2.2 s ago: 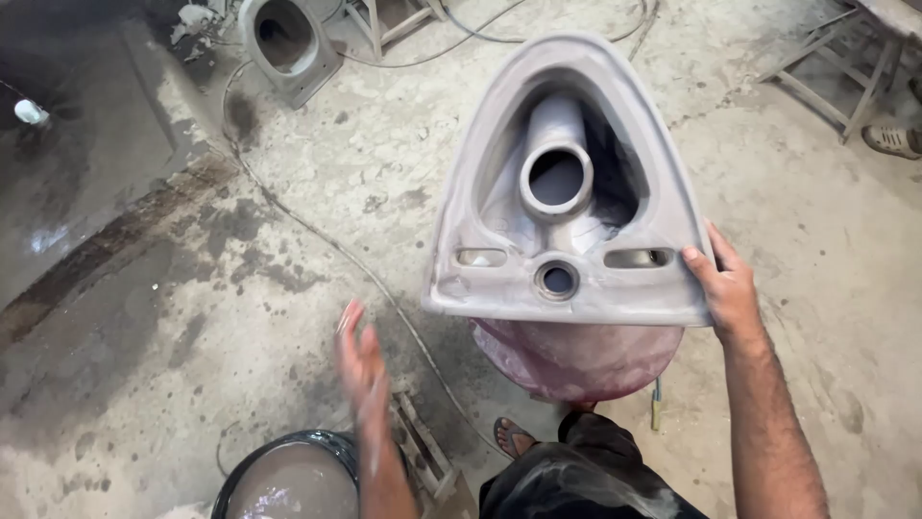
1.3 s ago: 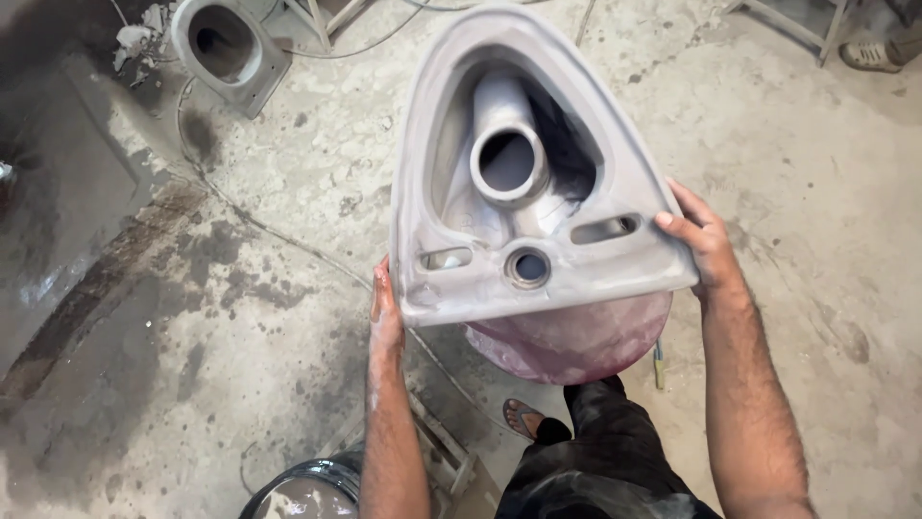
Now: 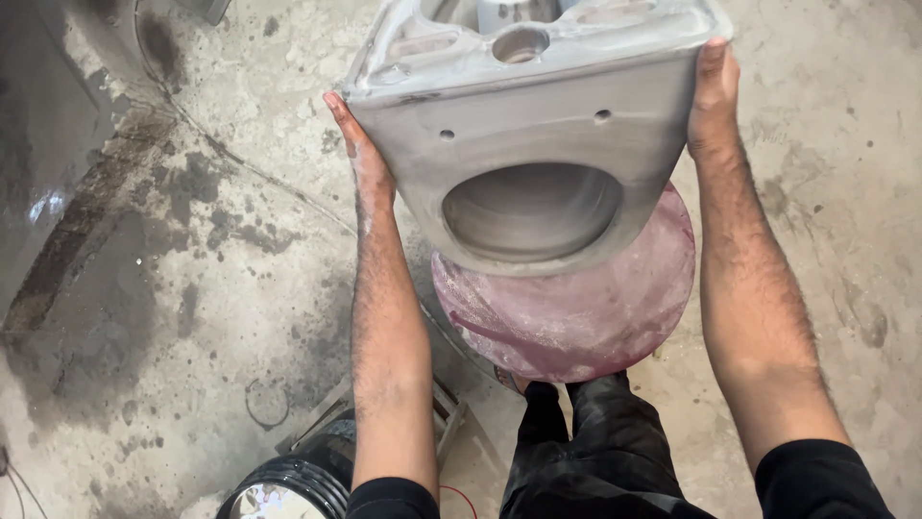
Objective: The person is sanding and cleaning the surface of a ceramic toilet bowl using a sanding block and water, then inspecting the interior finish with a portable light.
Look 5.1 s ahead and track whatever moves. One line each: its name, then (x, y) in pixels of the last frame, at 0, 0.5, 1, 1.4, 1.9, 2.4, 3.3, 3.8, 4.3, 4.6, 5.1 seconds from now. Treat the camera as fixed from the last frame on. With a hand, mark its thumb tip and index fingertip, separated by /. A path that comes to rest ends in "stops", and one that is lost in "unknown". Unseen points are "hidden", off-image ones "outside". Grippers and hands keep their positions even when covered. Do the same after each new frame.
grey ceramic toilet bowl: (533, 123) (542, 200) (542, 262) (534, 245) (539, 221) (541, 222) (549, 248) (574, 195) (539, 216) (536, 243) (522, 252)
blue air hose with nozzle: hidden hidden hidden hidden hidden hidden hidden outside outside outside (436, 479)
left hand: (329, 105)/(332, 93) (368, 184)/(366, 171) (380, 284)/(391, 273) (473, 376)/(467, 369) (466, 357)/(447, 361) (463, 353)/(456, 369) (481, 376)/(477, 387) (470, 451)/(476, 445) (438, 506)/(442, 512) outside (443, 480)/(444, 463)
right hand: (720, 49)/(683, 25) (719, 160)/(691, 134) (677, 298)/(691, 253) (652, 128)/(673, 108) (662, 46)/(670, 49) (656, 46)/(658, 54) (663, 211)/(681, 184) (706, 126)/(709, 115) (680, 173)/(681, 163) (672, 205)/(689, 173) (662, 218)/(678, 182)

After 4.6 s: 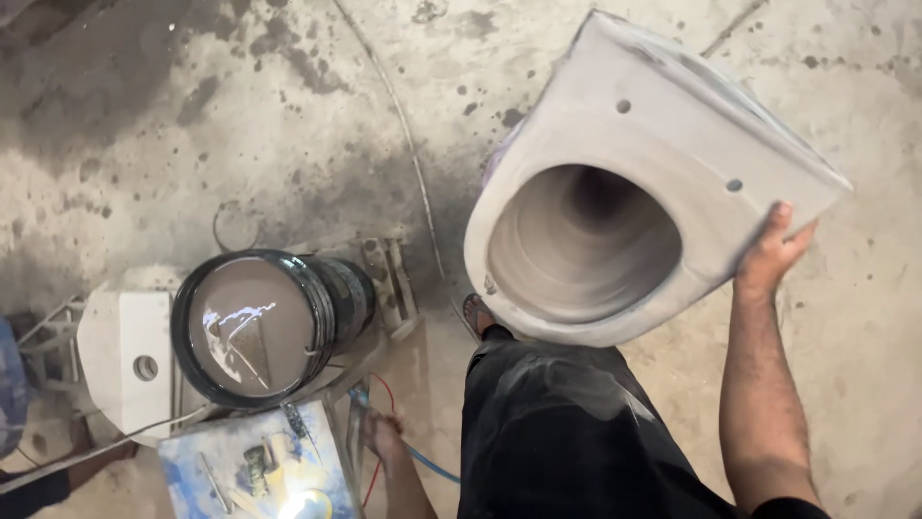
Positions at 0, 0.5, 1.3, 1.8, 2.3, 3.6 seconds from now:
grey ceramic toilet bowl: (634, 187) (636, 181) (627, 173) (626, 176) (627, 173) (615, 191)
blue air hose with nozzle: (372, 415) (432, 333) (464, 289) (679, 268) (533, 227) (636, 264)
left hand: (369, 410)/(383, 413) (437, 337)/(437, 328) (475, 285)/(461, 294) (665, 279)/(634, 268) (544, 232)/(529, 229) (627, 294)/(611, 263)
right hand: (783, 206)/(801, 193) (786, 204)/(802, 189) (771, 195)/(794, 178) (775, 195)/(778, 178) (787, 196)/(777, 180) (772, 202)/(761, 192)

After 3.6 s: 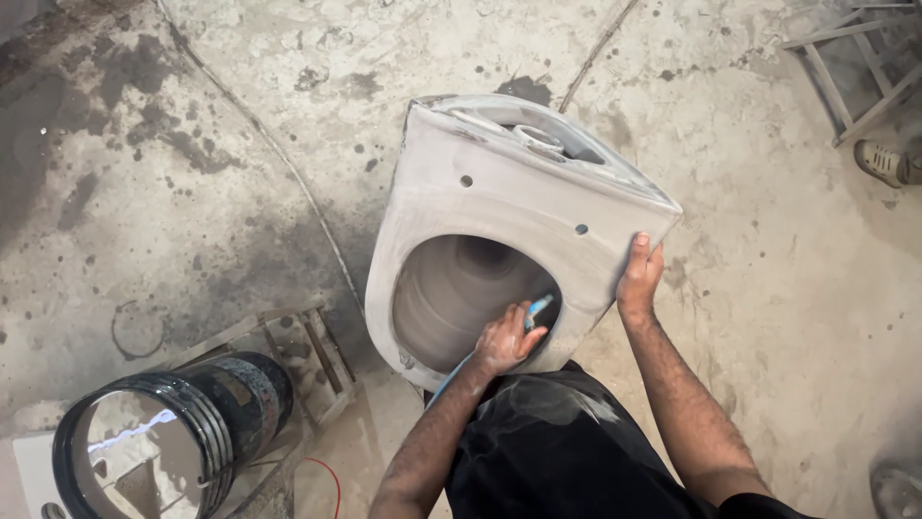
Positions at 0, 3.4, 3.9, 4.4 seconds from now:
grey ceramic toilet bowl: (511, 238) (459, 229) (459, 229) (496, 222)
blue air hose with nozzle: (534, 310) (272, 494) stops
thin stick with sponge tip: (127, 497) (127, 497) (119, 438) (47, 447)
left hand: (543, 332)/(525, 302) (264, 389)/(255, 392) (204, 394)/(205, 404) (114, 428)/(116, 425)

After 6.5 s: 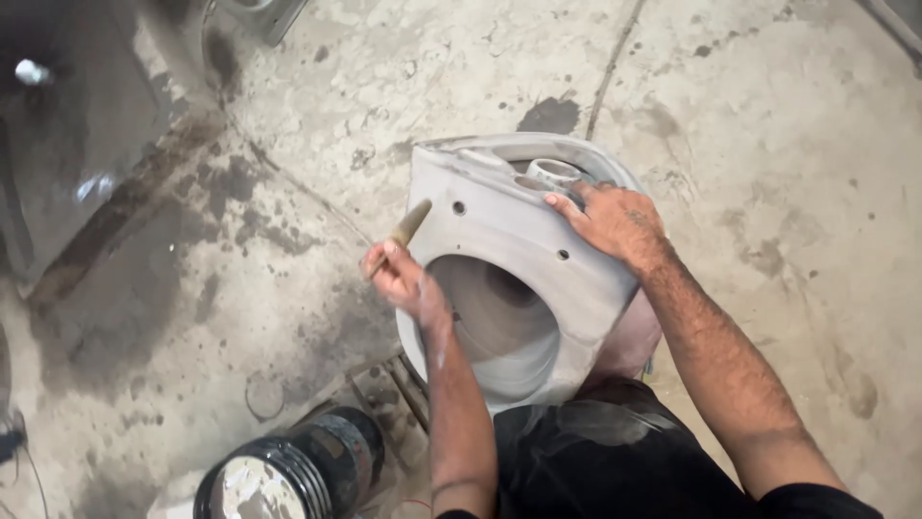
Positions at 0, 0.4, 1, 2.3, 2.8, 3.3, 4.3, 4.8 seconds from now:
grey ceramic toilet bowl: (519, 267) (513, 266) (518, 262) (436, 309) (436, 309) (460, 251) (489, 282) (507, 289)
thin stick with sponge tip: (402, 234) (555, 261) (560, 255) outside outside hidden hidden hidden
yellow rectangular sponge: hidden hidden hidden (248, 510) (248, 510) (259, 465) (342, 310) (417, 167)
left hand: (396, 244)/(392, 240) (552, 261)/(550, 255) (566, 252)/(559, 250) outside outside (290, 454)/(266, 453) unknown
right hand: (548, 202)/(570, 189) (564, 180)/(569, 184) (561, 186)/(576, 182) unknown

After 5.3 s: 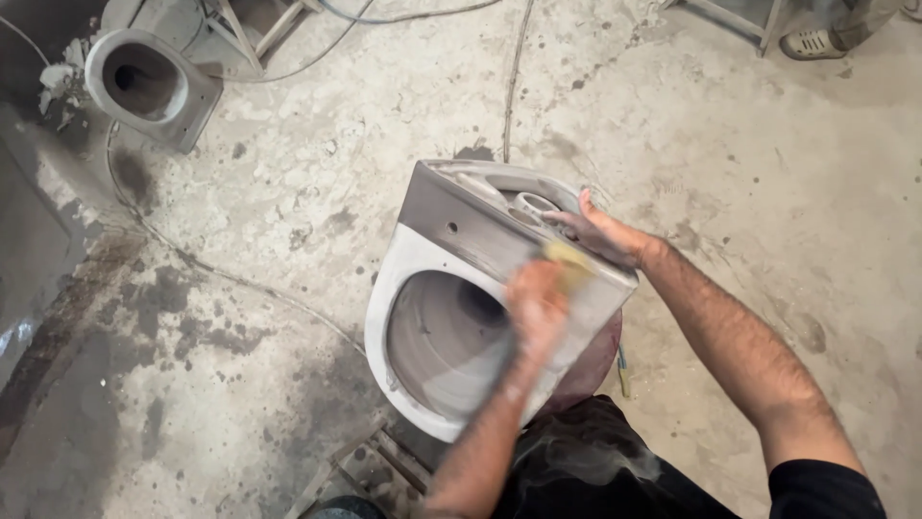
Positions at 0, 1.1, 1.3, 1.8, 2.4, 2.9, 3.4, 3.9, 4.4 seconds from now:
grey ceramic toilet bowl: (490, 288) (493, 271) (484, 281) (467, 250) (478, 245) stops
yellow rectangular sponge: (568, 265) (452, 221) (552, 306) (487, 402) (397, 335) (505, 369) (513, 349) (531, 331) (528, 332)
left hand: (557, 286)/(557, 265) (453, 251)/(448, 229) (548, 324)/(551, 299) (491, 419)/(491, 401) (383, 350)/(381, 322) (518, 391)/(523, 371) (519, 375)/(525, 354) (541, 352)/(550, 335) (536, 358)/(543, 340)
right hand: (588, 188)/(541, 215) (547, 224)/(562, 209) (542, 226)/(555, 211) (536, 207)/(551, 196) (536, 197)/(550, 185) (529, 184)/(547, 176) (526, 184)/(546, 178) stops

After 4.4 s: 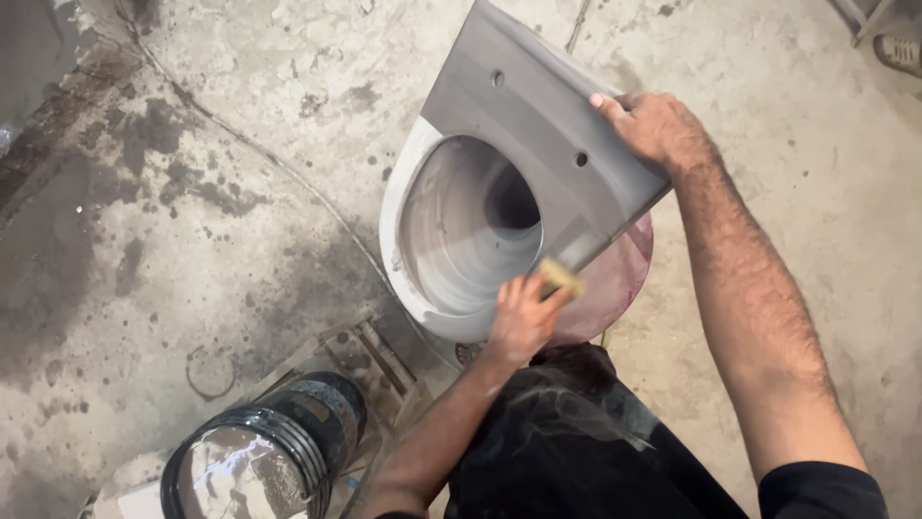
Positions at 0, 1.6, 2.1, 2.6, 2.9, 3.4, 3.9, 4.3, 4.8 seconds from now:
grey ceramic toilet bowl: (516, 173) (545, 150) (523, 184) (535, 186) (527, 238) (530, 227) (539, 218) (540, 202) (513, 198)
yellow rectangular sponge: (559, 278) (267, 448) (252, 449) (171, 431) (360, 187) (441, 187) (440, 363) (342, 347) (431, 145)
left hand: (555, 309)/(568, 291) (277, 443)/(246, 449) (262, 441)/(252, 449) (176, 428)/(159, 430) (348, 206)/(318, 160) (424, 205)/(437, 194) (431, 364)/(438, 358) (338, 359)/(332, 332) (434, 177)/(427, 154)
right hand: (596, 99)/(618, 105) (625, 90)/(638, 87) unknown

